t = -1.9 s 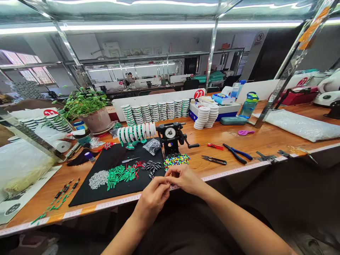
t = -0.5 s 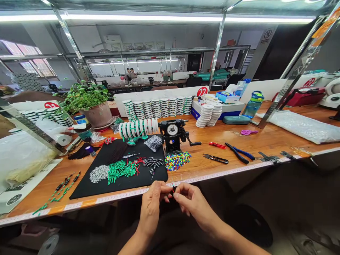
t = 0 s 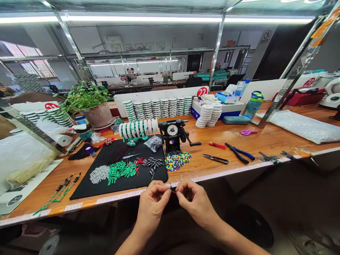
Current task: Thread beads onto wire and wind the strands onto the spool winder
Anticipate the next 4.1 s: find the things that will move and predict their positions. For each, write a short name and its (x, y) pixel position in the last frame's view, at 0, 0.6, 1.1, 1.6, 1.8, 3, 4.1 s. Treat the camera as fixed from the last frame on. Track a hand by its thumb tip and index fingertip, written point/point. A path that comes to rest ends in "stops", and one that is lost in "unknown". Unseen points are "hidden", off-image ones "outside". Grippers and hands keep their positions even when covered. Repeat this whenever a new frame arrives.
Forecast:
thin wire with red and black beads: (173, 190) (172, 190) (172, 192) (173, 189) (172, 188) (171, 187) (167, 181)
left hand: (171, 190)/(171, 191) (170, 190)/(172, 191) (170, 192)/(173, 194) (170, 191)/(173, 192) (171, 191)/(173, 191) (173, 189)/(172, 195) (164, 189)/(173, 184)
right hand: (176, 192)/(179, 196) (176, 192)/(176, 195) (173, 192)/(174, 199) (175, 194)/(176, 206) (176, 195)/(174, 202) (177, 190)/(172, 192) (167, 175)/(167, 178)

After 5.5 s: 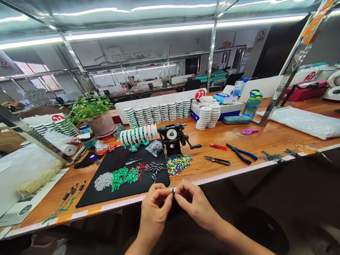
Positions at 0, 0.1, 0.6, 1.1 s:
right hand: (175, 196)/(177, 199) (175, 197)/(177, 202) (179, 185)/(174, 184) (174, 188)/(171, 192)

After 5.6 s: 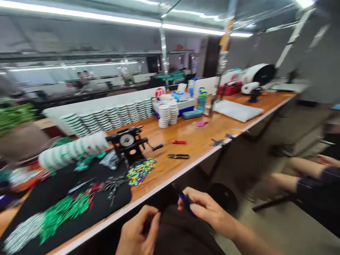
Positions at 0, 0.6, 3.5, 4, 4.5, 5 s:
blue-handled pliers: (185, 200) (172, 230) (197, 145) stops
black thread snips: (179, 156) (179, 156) (179, 156) (176, 177) (170, 217) (164, 227)
left hand: (157, 220)/(157, 228) (155, 225)/(158, 238) unknown
right hand: (187, 202)/(181, 207) (176, 241)/(182, 251) (168, 174)/(167, 172) unknown

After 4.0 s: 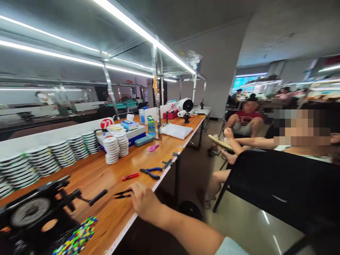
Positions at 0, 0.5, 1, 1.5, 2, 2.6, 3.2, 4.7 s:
black thread snips: (124, 244) outside outside outside (113, 217) (120, 216) stops
red lighter: (131, 176) (131, 176) (131, 176) (131, 176) (131, 176) (127, 185) outside outside

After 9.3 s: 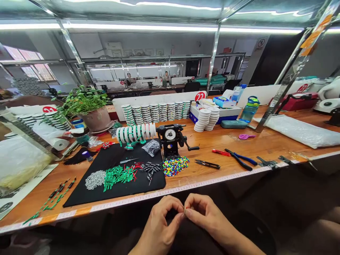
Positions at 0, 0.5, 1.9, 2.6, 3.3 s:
thin wire with red and black beads: (184, 211) (152, 207) (162, 199) (143, 125) (146, 127)
left hand: (185, 212)/(183, 219) (152, 212)/(151, 219) (160, 204)/(160, 210) (145, 133)/(145, 134) (147, 132)/(149, 131)
right hand: (183, 207)/(186, 214) (151, 184)/(150, 183) (163, 195)/(166, 199) (146, 123)/(149, 127) (146, 126)/(149, 130)

